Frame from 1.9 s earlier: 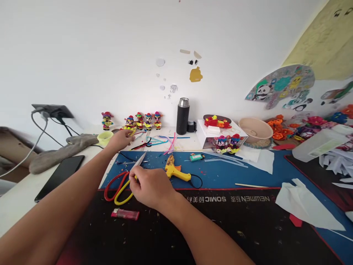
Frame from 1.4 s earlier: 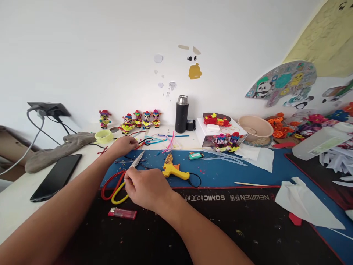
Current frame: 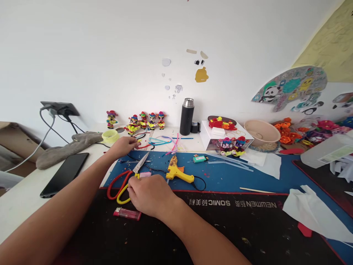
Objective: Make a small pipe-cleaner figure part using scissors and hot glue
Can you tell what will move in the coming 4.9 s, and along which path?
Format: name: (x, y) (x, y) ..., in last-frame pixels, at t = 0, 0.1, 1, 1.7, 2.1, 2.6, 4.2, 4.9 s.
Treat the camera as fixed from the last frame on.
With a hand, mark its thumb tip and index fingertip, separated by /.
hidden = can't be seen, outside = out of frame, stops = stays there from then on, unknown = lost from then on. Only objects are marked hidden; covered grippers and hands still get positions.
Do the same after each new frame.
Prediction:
bright pink pipe cleaner: (176, 144) (176, 144) (176, 144) (176, 144) (176, 144) (177, 145) hidden (137, 155)
left hand: (142, 143)/(138, 148) (140, 142)/(137, 146) (144, 147)/(143, 148) (140, 144)/(140, 143) (164, 144)/(163, 144) (171, 149)/(168, 151) unknown
right hand: (130, 188)/(134, 188) (130, 188)/(133, 188) (130, 189)/(133, 188) (129, 191)/(133, 190) (129, 192)/(131, 190) (128, 192)/(131, 190) (127, 196)/(130, 194) (144, 158)/(147, 164)

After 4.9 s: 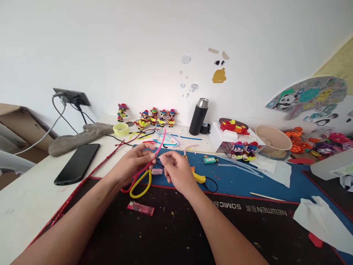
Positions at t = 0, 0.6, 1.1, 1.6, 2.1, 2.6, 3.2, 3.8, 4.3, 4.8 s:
bright pink pipe cleaner: (157, 152) (170, 157) (169, 164) (169, 167) (170, 166) (163, 156) stops
small pale pink pipe-cleaner figure part: (157, 172) (157, 171) (158, 154) (155, 151) (157, 151) (156, 152) (156, 152) (157, 154) (157, 156) (156, 157)
left hand: (158, 154)/(155, 150) (162, 167)/(160, 164) (162, 155)/(162, 154) (160, 153)/(160, 151) (160, 152)/(160, 154) (161, 155)/(157, 155) (156, 149)/(159, 151) (159, 152)/(160, 151) (160, 155)/(161, 153) (159, 154)/(159, 156)
right hand: (160, 155)/(161, 161) (172, 146)/(169, 156) (168, 147)/(167, 162) (163, 152)/(160, 160) (163, 154)/(162, 161) (162, 155)/(161, 161) (161, 158)/(160, 161) (160, 154)/(159, 164) (161, 156)/(161, 162) (162, 156)/(161, 161)

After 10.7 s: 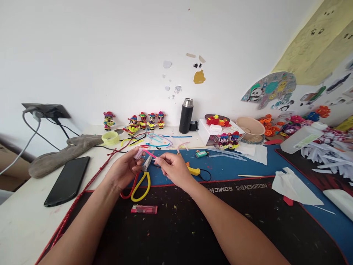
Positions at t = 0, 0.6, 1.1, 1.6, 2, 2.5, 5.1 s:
bright pink pipe cleaner: (153, 155) (164, 149) (164, 169) (163, 165) (164, 169) (166, 173) (178, 135)
small pale pink pipe-cleaner figure part: (138, 154) (136, 152) (141, 155) (154, 160) (155, 161) (164, 148) (150, 167)
left hand: (142, 149)/(141, 150) (137, 148)/(138, 149) (145, 150)/(144, 151) (155, 158)/(153, 156) (158, 159)/(153, 161) (161, 160)/(160, 158) unknown
right hand: (155, 158)/(155, 165) (165, 145)/(163, 152) (165, 150)/(163, 150) (152, 162)/(152, 154) (151, 164)/(151, 159) (167, 144)/(165, 149) (147, 166)/(149, 162)

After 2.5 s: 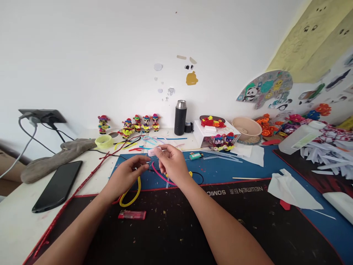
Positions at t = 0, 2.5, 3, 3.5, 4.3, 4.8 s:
bright pink pipe cleaner: (161, 176) (172, 137) stops
small pale pink pipe-cleaner figure part: (153, 152) (140, 170) (139, 171) (146, 164) (142, 169) (141, 172)
red pipe cleaner: (105, 157) (105, 157) (105, 157) (108, 155) (113, 153) (105, 132)
right hand: (154, 147)/(155, 152) (135, 170)/(139, 165) (133, 172)/(138, 167) (142, 163)/(146, 160) (141, 168)/(143, 165) (138, 174)/(141, 169)

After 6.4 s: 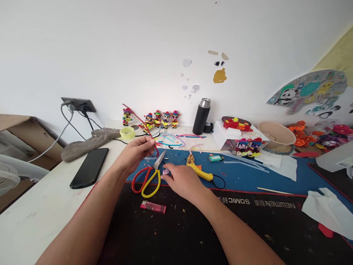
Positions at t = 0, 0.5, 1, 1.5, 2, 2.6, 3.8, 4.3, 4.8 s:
red pipe cleaner: (142, 122) (146, 127) (150, 132) (145, 137) (143, 133) (137, 133) stops
left hand: (157, 141)/(153, 145) (160, 142)/(156, 146) (166, 147)/(161, 149) (170, 153)/(169, 151) (169, 148)/(165, 151) stops
right hand: (162, 176)/(164, 169) (163, 174)/(163, 166) (168, 156)/(167, 161) (169, 156)/(171, 164) (174, 150)/(174, 156) (175, 152)/(172, 155) (173, 151)/(173, 156) (170, 155)/(169, 155) (177, 146)/(180, 165)

